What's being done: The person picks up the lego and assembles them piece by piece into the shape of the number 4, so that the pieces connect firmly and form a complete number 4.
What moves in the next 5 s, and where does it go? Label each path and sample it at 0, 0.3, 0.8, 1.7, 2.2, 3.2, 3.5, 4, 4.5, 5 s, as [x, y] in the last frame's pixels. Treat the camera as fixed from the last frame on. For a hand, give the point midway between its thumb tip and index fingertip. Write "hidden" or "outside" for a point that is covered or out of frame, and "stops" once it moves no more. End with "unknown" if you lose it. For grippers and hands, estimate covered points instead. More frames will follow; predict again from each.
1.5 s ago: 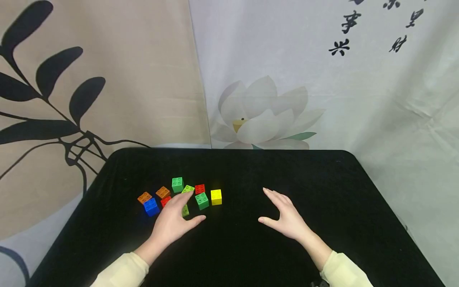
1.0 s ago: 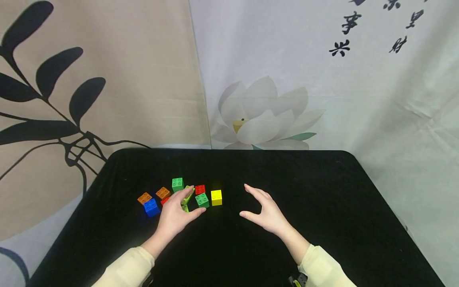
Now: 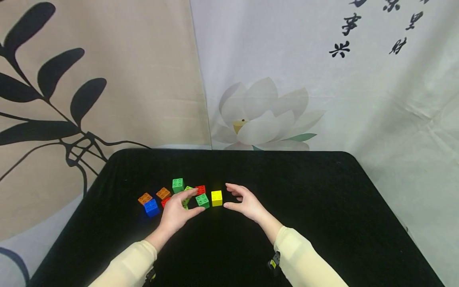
yellow square lego brick: [217, 199] [217, 199] [217, 198] [240, 194] [244, 196] [245, 198] stops
green square lego brick: [203, 202] [203, 202] [202, 201] [208, 203] [220, 200] [237, 191] [241, 189] [243, 188] stops
left hand: [196, 198] [196, 199] [197, 200] [202, 201] [215, 196] [232, 188] [235, 186] [238, 184] stops
right hand: [221, 194] [218, 196] [216, 196] [239, 195] [244, 197] stops

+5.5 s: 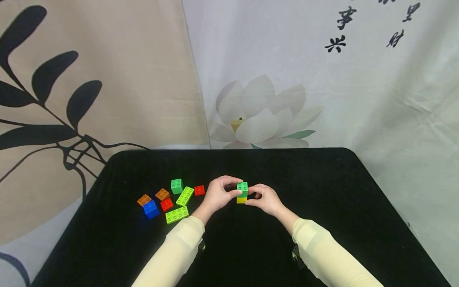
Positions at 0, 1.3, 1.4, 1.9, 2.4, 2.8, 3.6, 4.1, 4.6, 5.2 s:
lime green rectangular lego plate: [177, 214] [177, 214] [177, 214] [177, 214] [177, 214] [177, 214] [179, 215] [181, 216] [183, 215] [195, 202]
left hand: [238, 186] [225, 185] [220, 184] [198, 186] [182, 201] [178, 209] [181, 214] [182, 214] [185, 214] [196, 200]

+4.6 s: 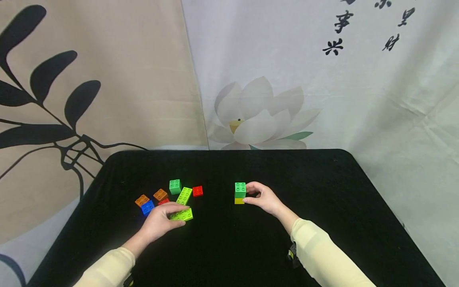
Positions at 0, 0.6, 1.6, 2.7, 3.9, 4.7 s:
lime green rectangular lego plate: [182, 215] [194, 202] [226, 183] [235, 182] stops
left hand: [184, 214] [195, 200] [228, 182] [236, 182] [238, 184] [238, 185]

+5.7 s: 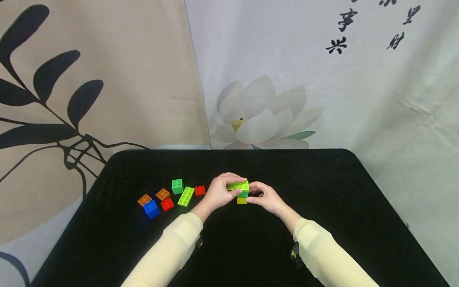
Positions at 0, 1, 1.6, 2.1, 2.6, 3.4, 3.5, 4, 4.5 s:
lime green rectangular lego plate: [186, 196] [186, 196] [186, 196] [186, 196] [187, 195] [190, 199] [190, 199] [187, 195] [193, 189]
left hand: [240, 185] [203, 190] [187, 192] [184, 194] [185, 194] [187, 198] [187, 199] [185, 196] [192, 189]
right hand: [242, 193] [242, 194] [242, 193] [243, 189] [240, 182] stops

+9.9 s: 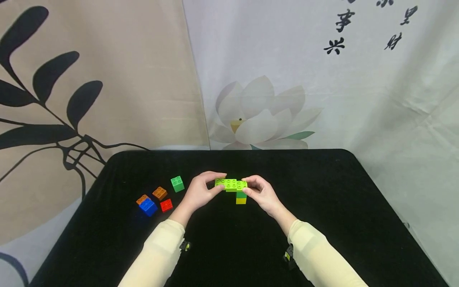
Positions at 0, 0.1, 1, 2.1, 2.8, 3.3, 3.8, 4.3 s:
red square lego piece: hidden hidden [202, 190] [202, 191] [202, 190] [201, 190] [212, 190] [222, 192]
left hand: [220, 180] [214, 177] [202, 186] [199, 190] [199, 190] [199, 189] [210, 190] [217, 187]

